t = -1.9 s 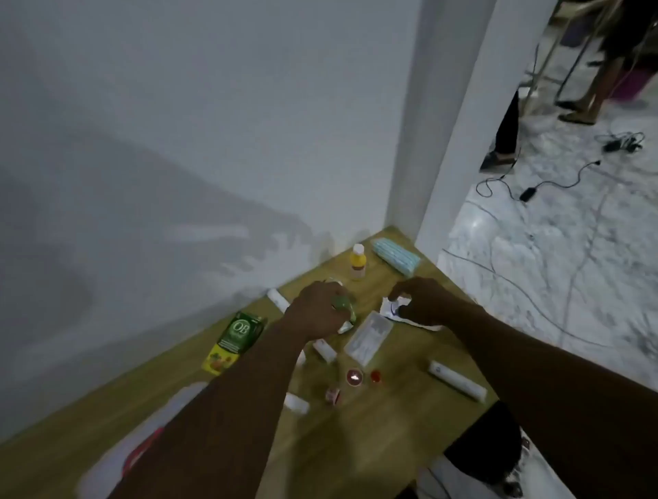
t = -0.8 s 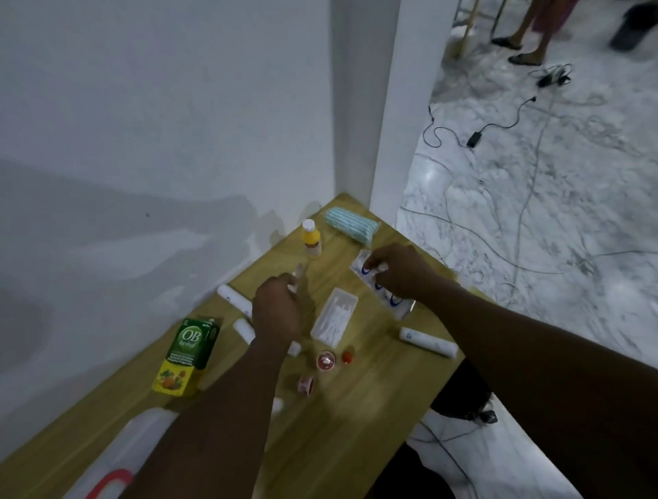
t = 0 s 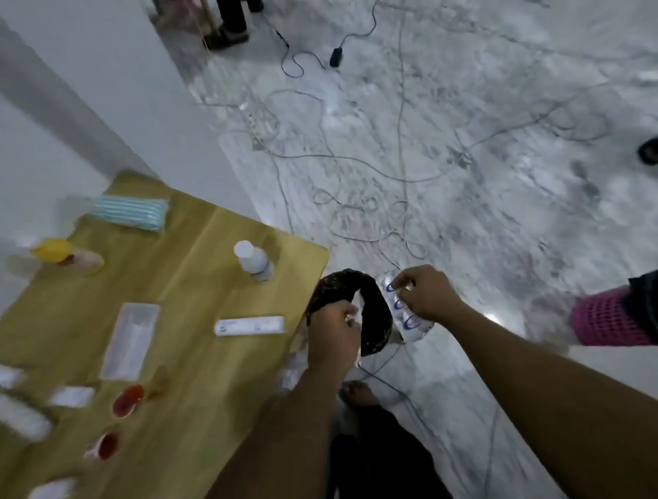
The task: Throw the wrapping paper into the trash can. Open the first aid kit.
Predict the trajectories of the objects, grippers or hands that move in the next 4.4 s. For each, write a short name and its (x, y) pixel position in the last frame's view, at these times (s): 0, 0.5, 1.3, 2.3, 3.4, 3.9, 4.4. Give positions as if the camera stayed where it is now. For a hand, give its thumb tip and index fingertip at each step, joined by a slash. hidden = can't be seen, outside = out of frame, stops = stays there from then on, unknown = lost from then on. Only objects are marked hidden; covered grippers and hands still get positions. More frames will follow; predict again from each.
green and white wrapper: (356, 312) (339, 311) (293, 401) hidden hidden hidden hidden
white and blue wrapper: (404, 310) (364, 322) hidden hidden hidden hidden hidden
left hand: (348, 321)/(356, 310) (346, 322)/(345, 315) (221, 267)/(230, 251) outside outside outside outside
right hand: (401, 292)/(392, 291) (370, 319)/(362, 314) (282, 222)/(264, 220) outside outside outside outside

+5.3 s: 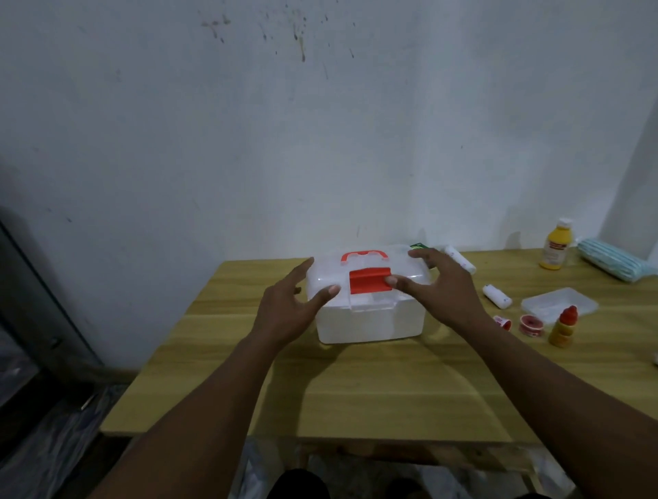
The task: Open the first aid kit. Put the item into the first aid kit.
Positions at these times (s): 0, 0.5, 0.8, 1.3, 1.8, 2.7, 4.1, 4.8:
white first aid kit with clear lid and red handle: (369, 298) (367, 297) (369, 307) (367, 310) (370, 313) (339, 279) (352, 291) (356, 292)
green and yellow medicine box: (417, 247) (417, 247) (417, 247) (417, 247) (417, 247) (403, 260) (362, 283) (368, 284)
left hand: (337, 287)/(311, 257) (303, 206)/(309, 232) (302, 247)/(305, 252) (303, 258)/(304, 261) (307, 293)/(306, 277) (284, 272)/(286, 255) (298, 273)/(299, 260) (302, 272)/(302, 259)
right hand: (390, 277)/(409, 253) (389, 168)/(390, 217) (394, 232)/(396, 233) (396, 253)/(395, 256) (432, 280)/(420, 287) (409, 275)/(401, 248) (369, 293)/(372, 273) (384, 285)/(385, 282)

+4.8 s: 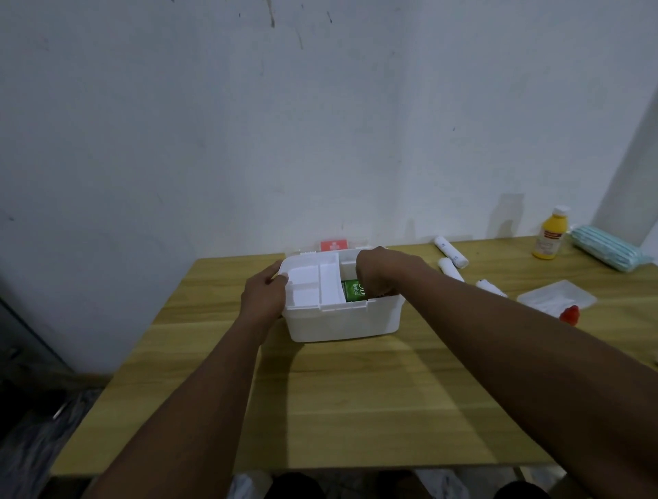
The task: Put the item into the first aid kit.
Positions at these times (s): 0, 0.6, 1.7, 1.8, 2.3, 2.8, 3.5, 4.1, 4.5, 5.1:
white first aid kit with clear lid and red handle: (341, 296) (348, 298) (391, 290) (392, 291) (391, 290) (393, 294) (393, 294) (394, 295) (403, 291) (404, 292)
green and yellow medicine box: (355, 290) (361, 288) (470, 291) stops
clear plastic case of cotton swabs: (556, 299) (556, 299) (552, 304) (550, 304) (545, 282) (407, 271) (404, 273) (404, 273) (416, 276) (415, 274)
left hand: (281, 274)/(281, 258) (287, 274)/(286, 259) (331, 268)/(335, 253) (331, 268)/(334, 253) (331, 267)/(333, 253) (330, 267)/(334, 253) (333, 267)/(336, 252) (335, 268)/(338, 252) (346, 265)/(345, 250) (347, 269)/(346, 253)
right hand: (373, 286)/(373, 283) (370, 280)/(368, 267) (561, 301)/(523, 287) (556, 306)/(521, 290) (532, 293)/(524, 261) (407, 283)/(410, 250) (414, 289)/(415, 264) (410, 281)/(402, 265) (433, 264)/(429, 254) (431, 277)/(425, 271)

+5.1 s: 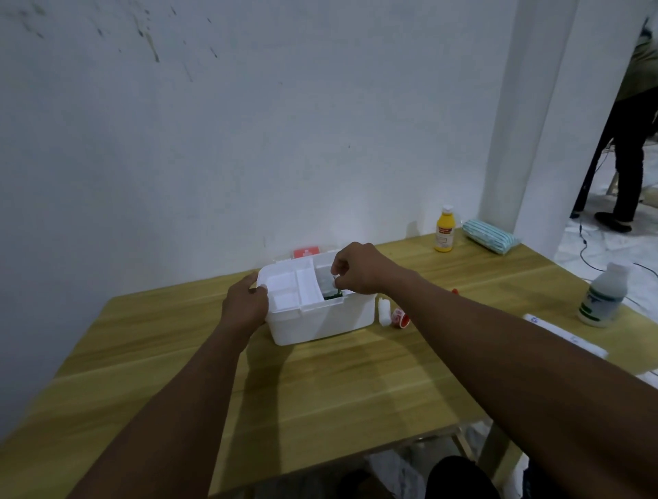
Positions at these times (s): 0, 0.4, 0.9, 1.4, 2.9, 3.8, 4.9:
pack of light blue face masks: (490, 236) (490, 236) (490, 236) hidden (356, 265) (348, 291) hidden
left hand: (261, 286)/(262, 270) (264, 284)/(264, 269) (282, 268)/(267, 253) (424, 221)/(426, 216) (292, 262)/(286, 255) (273, 281)/(271, 271) (270, 284)/(265, 269)
right hand: (338, 282)/(334, 277) (342, 283)/(338, 277) (360, 262)/(358, 261) (474, 232)/(474, 231) (358, 248)/(369, 253) (340, 293)/(350, 287) (332, 291)/(337, 295)

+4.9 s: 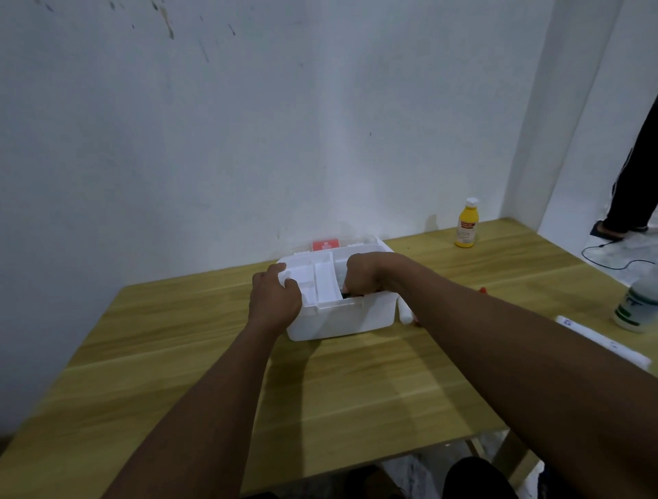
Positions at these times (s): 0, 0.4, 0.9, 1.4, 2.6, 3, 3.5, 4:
white bottle with green label: (638, 302) (638, 302) (638, 302) (638, 302) (638, 302) (638, 302) (638, 302) (626, 317)
left hand: (287, 277)/(281, 262) (287, 278)/(281, 262) (287, 278)/(279, 261) (286, 279)/(280, 262) (286, 279)/(279, 263) (302, 254)/(298, 244) (486, 225)/(477, 211) (492, 212)/(475, 188)
right hand: (351, 287)/(357, 291) (350, 288)/(356, 292) (348, 288)/(357, 287) (352, 288)/(357, 294) (352, 290)/(353, 290) (417, 223)/(411, 231) (641, 265)/outside (598, 273)/(613, 271)

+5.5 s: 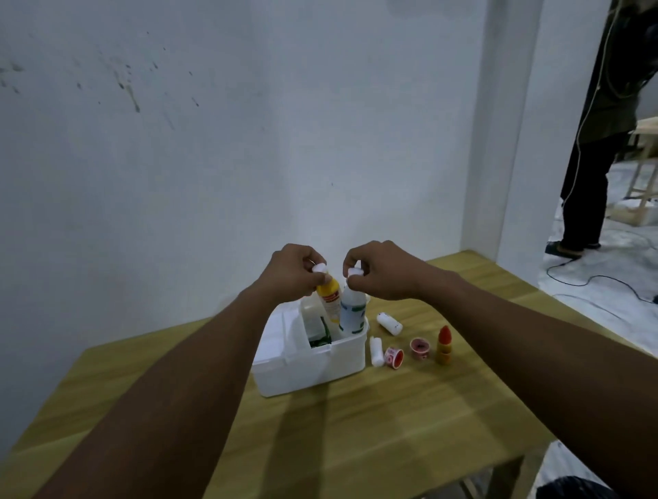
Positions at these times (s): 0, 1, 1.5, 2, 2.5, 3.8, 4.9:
yellow bottle with white cap: (329, 293) (337, 321) (339, 316) stops
white bottle with green label: (353, 306) (348, 330) stops
white gauze roll: (351, 286) (351, 286) (351, 286) (351, 286) (351, 286) (356, 286) (525, 344)
white gauze roll: hidden hidden hidden hidden (358, 298) hidden (516, 358)
left hand: (329, 277)/(323, 267) (332, 317)/(339, 301) (323, 312)/(335, 300) (320, 289)/(330, 284) (281, 297)/(271, 286) (266, 300)/(255, 302) (482, 357)/(488, 352)
right hand: (348, 275)/(345, 274) (349, 330)/(346, 317) (364, 304)/(356, 302) (384, 316)/(383, 314) (349, 311)/(351, 304) (352, 298)/(368, 282) (534, 369)/(536, 354)

